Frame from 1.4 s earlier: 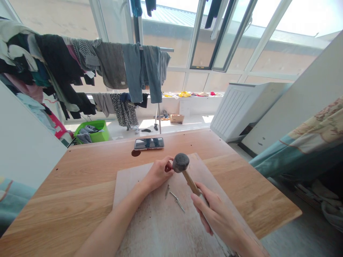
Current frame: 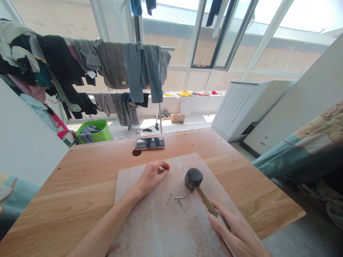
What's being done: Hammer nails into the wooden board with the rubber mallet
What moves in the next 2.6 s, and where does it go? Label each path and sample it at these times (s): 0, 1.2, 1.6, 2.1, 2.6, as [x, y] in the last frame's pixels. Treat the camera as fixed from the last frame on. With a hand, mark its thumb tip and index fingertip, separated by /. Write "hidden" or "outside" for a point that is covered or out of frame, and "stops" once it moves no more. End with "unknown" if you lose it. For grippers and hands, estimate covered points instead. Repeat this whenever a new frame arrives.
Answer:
rubber mallet: [205, 199] [183, 183] [200, 199] stops
metal nail: [169, 199] [169, 199] [171, 196] [157, 172] [158, 172]
left hand: [167, 171]/[170, 172] [165, 172]/[168, 162] [166, 206]/[173, 209] [157, 173]/[161, 173] [158, 175]/[162, 174]
right hand: [209, 223]/[202, 210] [184, 193]/[180, 190] [205, 221]/[201, 208] [207, 229]/[201, 221] [209, 225]/[201, 216]

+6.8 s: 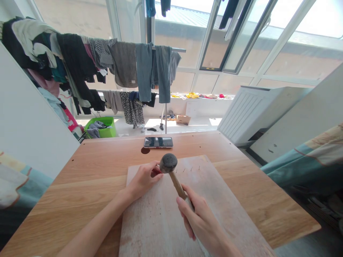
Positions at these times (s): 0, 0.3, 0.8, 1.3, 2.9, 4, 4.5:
rubber mallet: [178, 186] [175, 188] [181, 183] [175, 190] [195, 201] [171, 187] [169, 189]
left hand: [161, 175]/[162, 173] [157, 175]/[161, 174] [162, 175]/[164, 168] [158, 174]/[161, 173] [155, 173]/[155, 174] [153, 176]/[155, 174] [149, 177]/[153, 177]
right hand: [178, 197]/[173, 192] [176, 200]/[172, 195] [180, 194]/[176, 190] [175, 200]/[172, 196] [198, 227]/[194, 210] [171, 198]/[167, 192] [169, 202]/[166, 195]

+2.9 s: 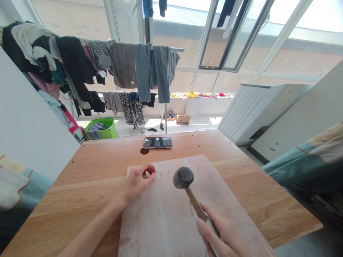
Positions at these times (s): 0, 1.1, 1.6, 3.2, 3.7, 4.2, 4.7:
rubber mallet: [194, 201] [167, 188] [166, 190] hidden hidden [190, 203] [158, 193]
metal nail: [191, 208] hidden hidden [143, 181] [147, 175] [148, 176] [147, 177]
left hand: [154, 173]/[154, 175] [152, 176]/[154, 175] [148, 177]/[152, 177] [140, 183]/[143, 188] [146, 176]/[151, 177] [146, 178]/[149, 173] [144, 178]/[147, 177]
right hand: [197, 227]/[194, 210] [169, 198]/[166, 193] [168, 202]/[165, 195] unknown

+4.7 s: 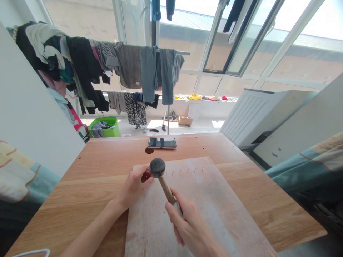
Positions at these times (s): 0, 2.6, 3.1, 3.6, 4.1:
rubber mallet: [167, 191] [189, 210] stops
pale wooden board: [185, 216] [248, 208] [213, 211] [166, 211] [166, 211]
metal nail: [203, 169] [203, 169] [203, 169] [203, 169] [185, 165]
metal nail: [152, 176] [207, 165] [207, 165] [207, 165] [138, 173]
left hand: [150, 177]/[153, 176] [235, 231]/[224, 206] [185, 229]/[183, 215] [116, 218]/[117, 205] [137, 175]/[139, 173]

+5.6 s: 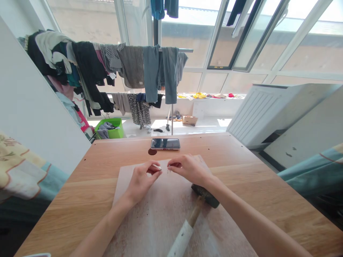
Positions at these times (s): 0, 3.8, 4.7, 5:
rubber mallet: [193, 216] [231, 208] stops
metal nail: hidden [184, 166] [202, 170] [202, 170]
left hand: [161, 172]/[160, 168] [183, 168]/[186, 167] [200, 171]/[204, 171] [202, 172]/[204, 172]
right hand: [168, 168]/[168, 173] [235, 231]/[231, 212] [233, 223]/[223, 212] [232, 218]/[227, 208]

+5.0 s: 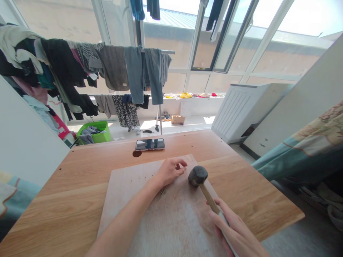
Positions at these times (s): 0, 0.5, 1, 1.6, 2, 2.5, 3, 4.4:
rubber mallet: [210, 198] [206, 184] [202, 180] [213, 188] [213, 195] [214, 196] [214, 196] [192, 183]
metal nail: hidden hidden hidden hidden [163, 184] [177, 170] [176, 168] [175, 168]
left hand: [184, 170]/[187, 169] [184, 169]/[187, 164] [183, 169]/[187, 160] [186, 166]/[183, 157] [160, 177]/[161, 177] [174, 173]/[178, 172] [174, 169]/[177, 170] [175, 170]/[178, 164]
right hand: [210, 210]/[208, 201] [205, 190]/[200, 189] [201, 186]/[197, 185] [212, 196]/[206, 191] [213, 205]/[209, 199] [211, 201]/[206, 197] [211, 202]/[206, 202] [191, 188]/[187, 185]

